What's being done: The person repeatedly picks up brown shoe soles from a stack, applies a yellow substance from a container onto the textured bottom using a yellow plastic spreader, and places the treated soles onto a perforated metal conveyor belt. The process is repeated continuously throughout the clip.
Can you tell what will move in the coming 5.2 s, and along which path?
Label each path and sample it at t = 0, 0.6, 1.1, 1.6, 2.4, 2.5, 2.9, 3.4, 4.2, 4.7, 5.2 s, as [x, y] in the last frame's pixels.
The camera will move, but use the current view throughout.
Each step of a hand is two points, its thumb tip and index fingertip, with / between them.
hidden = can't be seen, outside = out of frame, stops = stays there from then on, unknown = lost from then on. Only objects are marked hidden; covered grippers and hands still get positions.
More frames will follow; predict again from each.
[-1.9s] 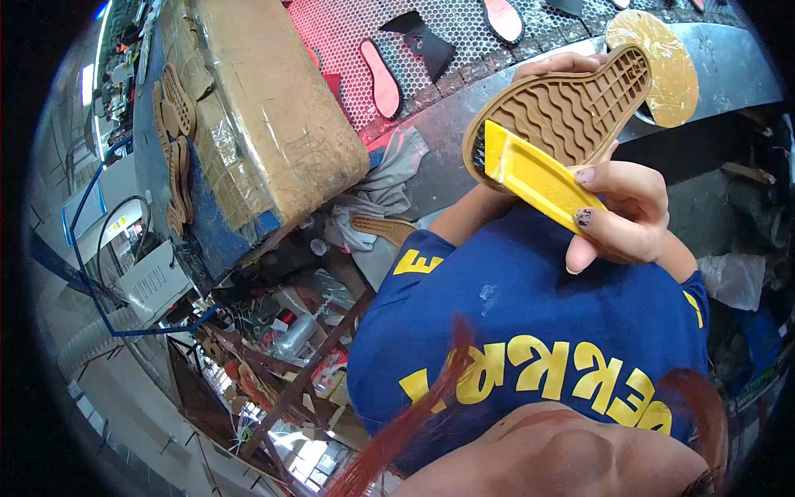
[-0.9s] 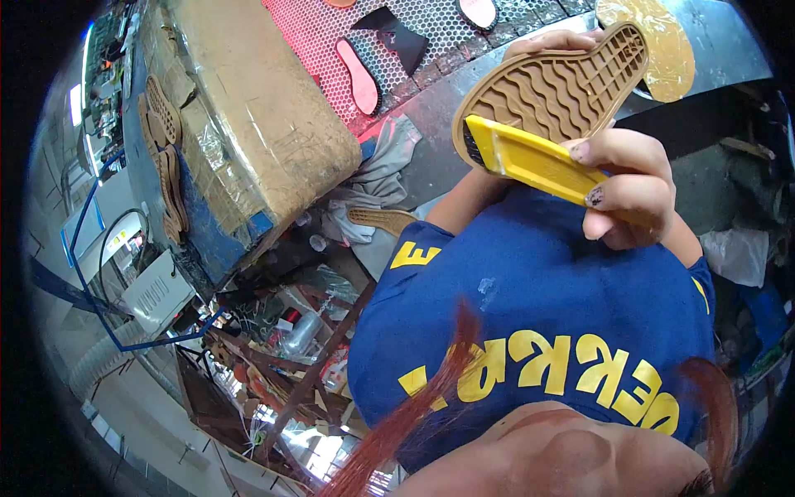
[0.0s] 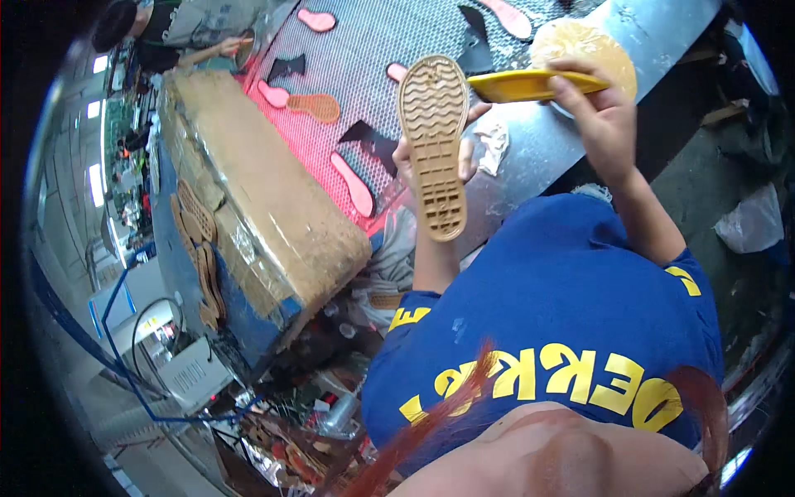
yellow plastic spreader brush: [534, 86] [482, 103] [462, 195] [483, 160] [533, 133] [527, 139] [520, 140] stops
brown shoe sole: [436, 144] [455, 156] [459, 154] [462, 149] [419, 159] [416, 161] [401, 169] [433, 172] [451, 184] stops
small white rag: [492, 147] [492, 147] [492, 147] [492, 147] [492, 147] [492, 147] [490, 160] [485, 119] [486, 102] [482, 103] [490, 105]
left hand: [399, 136]/[446, 86] [417, 142]/[469, 113] [421, 133]/[469, 104] [427, 126]/[471, 99] [388, 156]/[416, 115] [387, 161]/[405, 115] [372, 196]/[398, 112] [404, 143]/[460, 124] [424, 144]/[489, 146] [421, 150]/[488, 144] [424, 144]/[489, 135]
right hand: [555, 83]/[546, 65] [502, 114]/[493, 99] [491, 190]/[477, 184] [494, 158]/[484, 146] [538, 125]/[544, 112] [537, 131]/[540, 114] [492, 145]/[483, 134] [504, 133]/[510, 128] [506, 111]/[493, 101] [504, 110]/[491, 98] [505, 110]/[497, 94]

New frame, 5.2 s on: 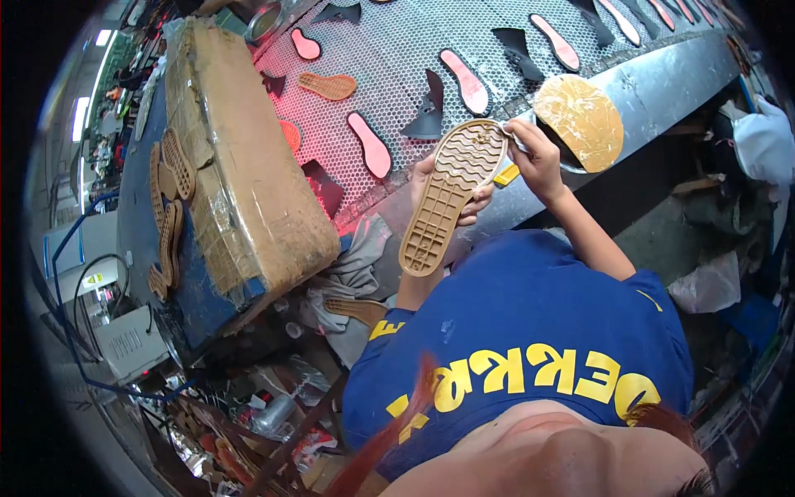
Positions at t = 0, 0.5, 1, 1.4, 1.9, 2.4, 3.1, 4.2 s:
yellow plastic spreader brush: [507, 175] [507, 175] [507, 175] [507, 175] [503, 167] [503, 147] [511, 144] [520, 149]
brown shoe sole: [451, 195] [448, 168] [343, 85] stops
small white rag: [508, 132] [531, 168] [551, 172] [486, 169] [477, 167] stops
bunch of brown shoe soles: hidden [409, 351] [409, 351] [409, 351] [409, 351] [409, 351] [414, 339] [377, 291]
left hand: [433, 153]/[494, 159] [413, 141]/[448, 126] [347, 123]/[327, 135] [401, 272]/[367, 279] [427, 320]/[395, 323] [444, 377]/[438, 398] [440, 337]/[437, 362] [446, 313]/[429, 339]
right hand: [510, 141]/[508, 125] [529, 164]/[525, 151] [547, 166]/[542, 155] [480, 146]/[471, 147] [519, 158]/[507, 146] [516, 141]/[512, 131] [525, 146]/[524, 139] [534, 151]/[533, 146]

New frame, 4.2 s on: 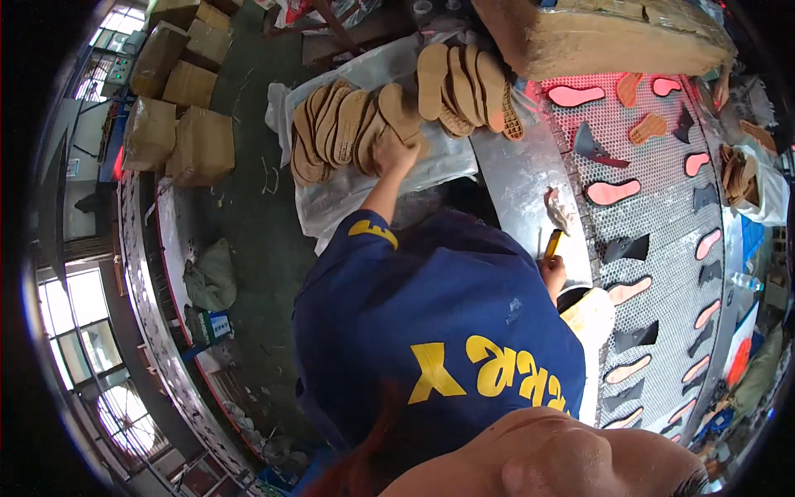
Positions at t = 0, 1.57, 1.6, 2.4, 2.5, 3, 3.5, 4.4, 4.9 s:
yellow plastic spreader brush: [551, 246] [563, 256] [561, 250] [545, 306] [533, 314] [527, 320] [552, 290] [557, 295] [563, 292]
brown shoe sole: [401, 116] [413, 135] [396, 131] [551, 175] [555, 179] [577, 217] [580, 186] [579, 188] [584, 198]
left hand: [420, 141]/[394, 121] [429, 143]/[415, 136] [414, 144]/[406, 142] [543, 176]/[557, 173] [547, 183]/[561, 177] [578, 208]/[583, 222] [574, 177]/[584, 190] [572, 177]/[582, 193] [579, 180]/[586, 200]
right hand: [545, 259]/[549, 260] [553, 268]/[557, 268] [551, 263]/[555, 262] [547, 311]/[555, 312] [536, 320]/[542, 320] [529, 326]/[529, 323] [550, 286]/[553, 290] [558, 301]/[562, 301] [565, 311]/[568, 303]

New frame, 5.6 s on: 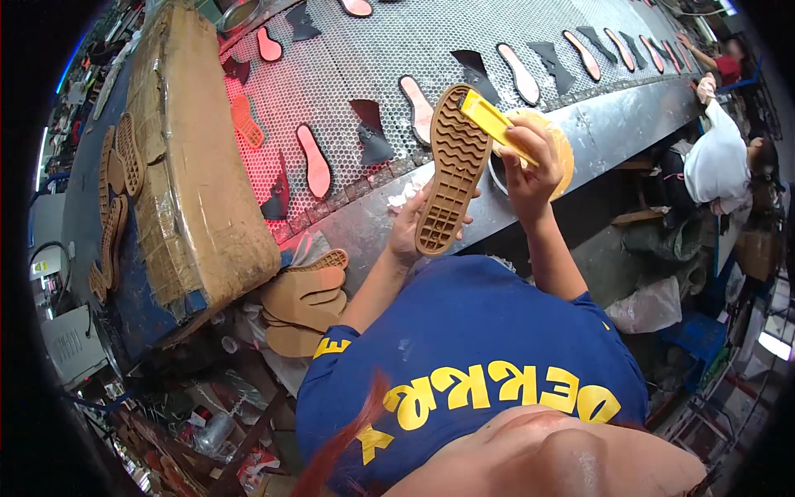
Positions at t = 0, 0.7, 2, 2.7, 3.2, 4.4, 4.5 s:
yellow plastic spreader brush: [497, 125] [496, 132] [465, 188] [460, 191] [458, 220] [483, 225] [544, 184]
brown shoe sole: [455, 170] [463, 176] [443, 170] [446, 171] [444, 167] [477, 198] [478, 196]
left hand: [415, 187]/[453, 169] [425, 194]/[468, 179] [394, 175]/[444, 164] [394, 171]/[448, 163] [394, 165]/[452, 155] [418, 166]/[485, 188] [423, 166]/[488, 186]
right hand: [497, 146]/[513, 130] [494, 153]/[512, 138] [464, 210]/[477, 189] [461, 217]/[476, 195] [459, 245]/[473, 223] [533, 230]/[526, 225] [591, 192]/[582, 184]

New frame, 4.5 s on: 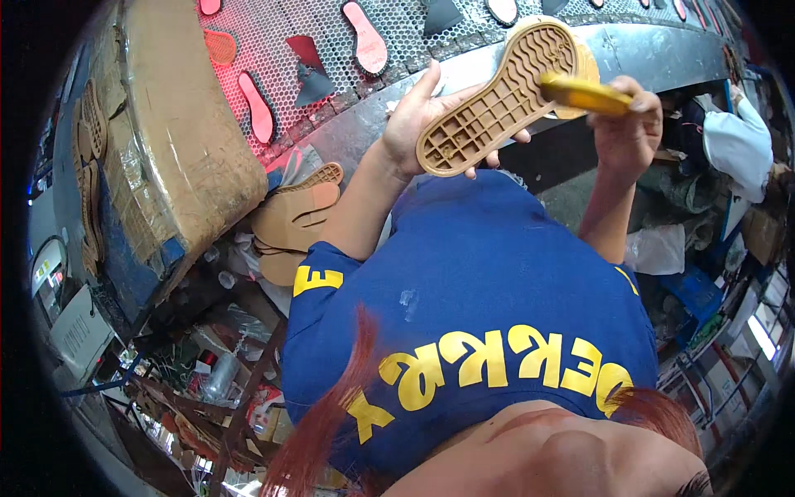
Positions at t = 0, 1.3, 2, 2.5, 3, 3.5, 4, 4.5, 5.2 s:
yellow plastic spreader brush: [586, 96] [560, 81] [518, 88] [467, 114] [528, 78] [526, 86] [445, 123] [434, 148] [451, 143]
brown shoe sole: [501, 99] [399, 111] [420, 121] [418, 118] [421, 116] [419, 117] [413, 119] [443, 107] [456, 104]
left hand: [432, 62]/[513, 89] [448, 106]/[397, 62] [474, 123]/[450, 60] [463, 98]/[422, 46] [472, 113]/[471, 63] [460, 100]/[462, 58] [471, 97]/[465, 52] [500, 108]/[497, 62] [455, 86]/[476, 57]
right hand: [641, 117]/[633, 105] [574, 107]/[574, 90] [509, 138]/[525, 104] [467, 167]/[483, 130] [524, 115]/[541, 91] [519, 120]/[539, 100] [445, 177]/[461, 142] [448, 211]/[455, 165] [476, 206]/[481, 166]

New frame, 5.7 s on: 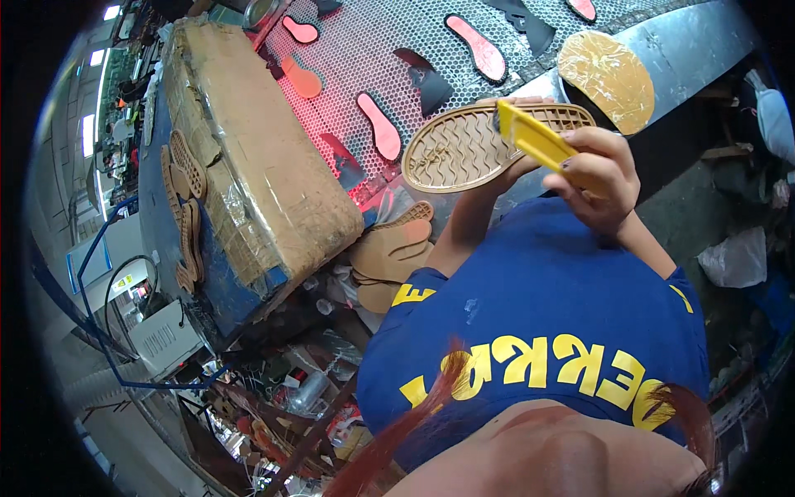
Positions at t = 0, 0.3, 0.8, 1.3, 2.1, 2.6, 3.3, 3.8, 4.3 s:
yellow plastic spreader brush: [547, 145] [560, 93] [517, 105] [532, 61] [533, 50] [553, 104] [587, 80] [577, 97] [583, 111]
brown shoe sole: [493, 144] [465, 117] [498, 127] [521, 115] [528, 134] [463, 151] [339, 67] stops
brown shoe sole: hidden hidden hidden hidden hidden hidden [394, 259] [400, 279] [447, 203]
left hand: [550, 162]/[510, 97] [451, 110]/[515, 102] [464, 113]/[522, 125] [475, 108]/[538, 119] [480, 146]/[538, 133] [427, 162]/[464, 132] [435, 207]/[406, 218] [406, 275]/[386, 282] [448, 229]/[455, 195]
right hand: [546, 182]/[568, 160] [571, 110]/[575, 92] [542, 118]/[538, 104] [554, 78]/[547, 65] [538, 40]/[526, 32] [571, 106]/[563, 96] [597, 74]/[586, 64] [582, 92]/[576, 84] [588, 117]/[584, 109]

